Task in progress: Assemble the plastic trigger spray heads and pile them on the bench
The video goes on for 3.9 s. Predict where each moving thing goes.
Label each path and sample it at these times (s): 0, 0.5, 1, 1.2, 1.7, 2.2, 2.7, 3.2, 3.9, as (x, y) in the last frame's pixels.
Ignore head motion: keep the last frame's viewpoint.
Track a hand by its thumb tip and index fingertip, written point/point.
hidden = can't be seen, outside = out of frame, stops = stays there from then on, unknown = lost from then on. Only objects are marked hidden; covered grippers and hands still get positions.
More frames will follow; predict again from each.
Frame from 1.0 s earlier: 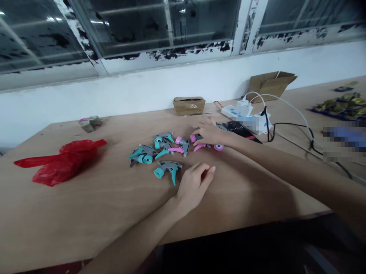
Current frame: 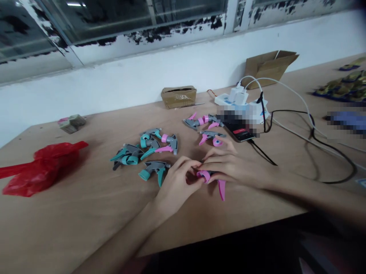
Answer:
pink and grey spray head: (213, 180) (212, 175) (211, 175) (212, 174) (213, 175) (212, 164) (210, 171) (212, 170) (210, 174)
left hand: (203, 179)/(204, 169) (201, 176)/(203, 166) (202, 180)/(206, 166) (202, 179)/(206, 166) (198, 173)/(199, 175) (187, 160)/(189, 164) (200, 168)/(199, 173) (202, 170)/(204, 167) (201, 176)/(201, 174)
right hand: (208, 180)/(200, 174) (206, 179)/(197, 170) (208, 180)/(198, 170) (208, 178)/(199, 169) (206, 176)/(201, 166) (208, 168)/(206, 157) (208, 177)/(202, 162) (209, 176)/(202, 161) (209, 178)/(202, 165)

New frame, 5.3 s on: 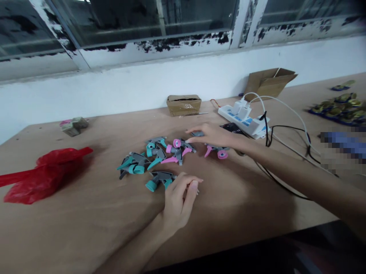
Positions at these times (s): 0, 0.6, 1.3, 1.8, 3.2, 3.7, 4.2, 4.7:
pink and grey spray head: (218, 151) (215, 150) (212, 181) (212, 180) (212, 165) (209, 172) stops
left hand: (192, 184)/(201, 183) (203, 190)/(210, 192) (216, 194)/(214, 179) (212, 191)/(213, 183) (198, 175)/(198, 179) (202, 180)/(200, 189) (200, 180)/(201, 180) (202, 182)/(205, 181)
right hand: (188, 142)/(185, 134) (221, 155)/(212, 153) (216, 195)/(210, 185) (214, 195)/(207, 183) (211, 177)/(208, 165) (211, 183)/(206, 172) (211, 184)/(206, 173) (211, 187)/(206, 175)

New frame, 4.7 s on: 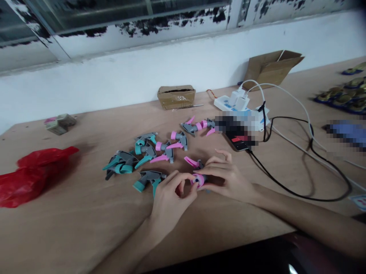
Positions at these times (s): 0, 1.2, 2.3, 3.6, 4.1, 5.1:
pink and grey spray head: (198, 174) (195, 164) (179, 163) stops
pink and grey spray head: (190, 127) (190, 127) (190, 127) (200, 187) (201, 185) (206, 182)
left hand: (191, 184)/(194, 182) (191, 187)/(197, 186) (198, 192)/(201, 186) (198, 196)/(198, 187) (199, 195)/(200, 187) (194, 192)/(195, 198)
right hand: (201, 188)/(196, 175) (195, 175)/(192, 167) (195, 131)/(194, 126) (203, 202)/(195, 190) (203, 200)/(196, 189) (204, 190)/(199, 184)

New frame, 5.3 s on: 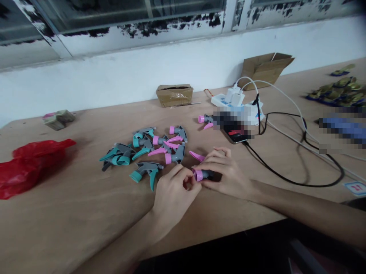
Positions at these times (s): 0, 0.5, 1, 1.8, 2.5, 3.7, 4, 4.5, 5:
pink and grey spray head: (202, 170) (202, 166) (202, 166) (204, 168) (206, 167) (196, 140) stops
pink and grey spray head: (207, 120) (207, 120) (207, 120) (207, 120) (207, 120) (205, 121) (203, 122) (209, 179) (208, 181)
left hand: (187, 180)/(188, 185) (191, 174)/(194, 179) (194, 176)/(192, 175) (194, 176)/(196, 175) (195, 176)/(197, 175) (190, 170)/(192, 170) (189, 171)/(191, 170) (197, 177)/(193, 170) (194, 180)/(193, 171)
right hand: (200, 179)/(195, 171) (202, 182)/(195, 166) (203, 181)/(196, 165) (203, 182)/(195, 167) (202, 180)/(197, 167) (200, 121)/(200, 113) (199, 122)/(198, 120) (202, 186)/(193, 176) (199, 190)/(192, 177)

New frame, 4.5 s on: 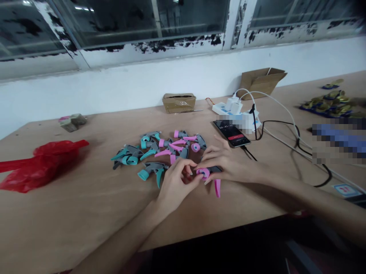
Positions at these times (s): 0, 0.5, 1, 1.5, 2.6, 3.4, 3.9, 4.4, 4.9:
pink and grey spray head: (210, 177) (209, 178) (210, 180) (209, 184) (209, 179) (207, 171) (208, 173) stops
left hand: (199, 175)/(196, 168) (197, 178)/(196, 170) (199, 181)/(198, 170) (198, 187)/(198, 175) (193, 179)/(195, 184) (192, 170)/(193, 176) (195, 172)/(197, 173) (194, 174)/(197, 172) (195, 176)/(197, 175)
right hand: (204, 183)/(196, 174) (201, 186)/(195, 175) (201, 191)/(194, 177) (200, 195)/(192, 180) (200, 183)/(199, 173) (200, 180)/(198, 164) (200, 181)/(197, 166) stops

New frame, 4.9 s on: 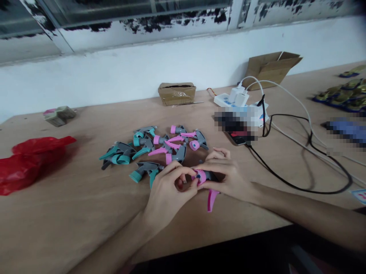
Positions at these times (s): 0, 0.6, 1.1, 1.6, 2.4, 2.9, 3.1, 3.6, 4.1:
pink and grey spray head: (164, 145) (164, 145) (164, 145) (164, 145) (171, 135) (177, 134) (172, 133) (179, 128) (179, 128)
pink and grey spray head: (180, 132) (180, 132) (180, 132) (180, 132) (180, 127) (180, 127) (178, 125) (193, 121) (193, 121)
pink and grey spray head: (177, 155) (177, 155) (177, 155) (177, 155) (187, 150) (185, 149) (183, 144) (186, 143) (186, 143)
pink and grey spray head: (197, 141) (197, 141) (197, 141) (197, 141) (191, 128) (192, 128) (190, 124) (203, 126) (203, 126)
pink and grey spray head: (207, 182) (207, 178) (206, 129) (193, 147) (199, 141) (200, 140) stops
teal and grey spray head: (146, 170) (146, 170) (146, 170) (146, 170) (170, 158) (168, 157) (159, 166) (195, 192) (211, 189)
teal and grey spray head: (118, 151) (118, 151) (118, 151) (121, 151) (151, 134) (144, 134) stops
teal and grey spray head: (119, 160) (119, 160) (119, 160) (121, 162) (151, 143) (140, 143) (147, 142) stops
teal and grey spray head: (144, 134) (144, 134) (144, 134) (144, 134) (159, 123) stops
teal and grey spray head: (145, 146) (145, 146) (145, 146) (145, 146) (162, 140) (164, 139) stops
left hand: (192, 180)/(195, 179) (194, 179)/(202, 176) (154, 178)/(162, 173) (126, 180)/(105, 148) (154, 150)/(145, 129) (162, 156)/(165, 149) (156, 166)/(156, 159) (205, 199)/(190, 185) (206, 194)/(208, 180)
right hand: (199, 187)/(194, 171) (196, 182)/(193, 166) (200, 131)/(200, 125) (185, 165)/(180, 132) (196, 164)/(185, 131) (183, 161)/(175, 143) (183, 158)/(176, 137) (191, 199)/(187, 180) (208, 193)/(200, 171)

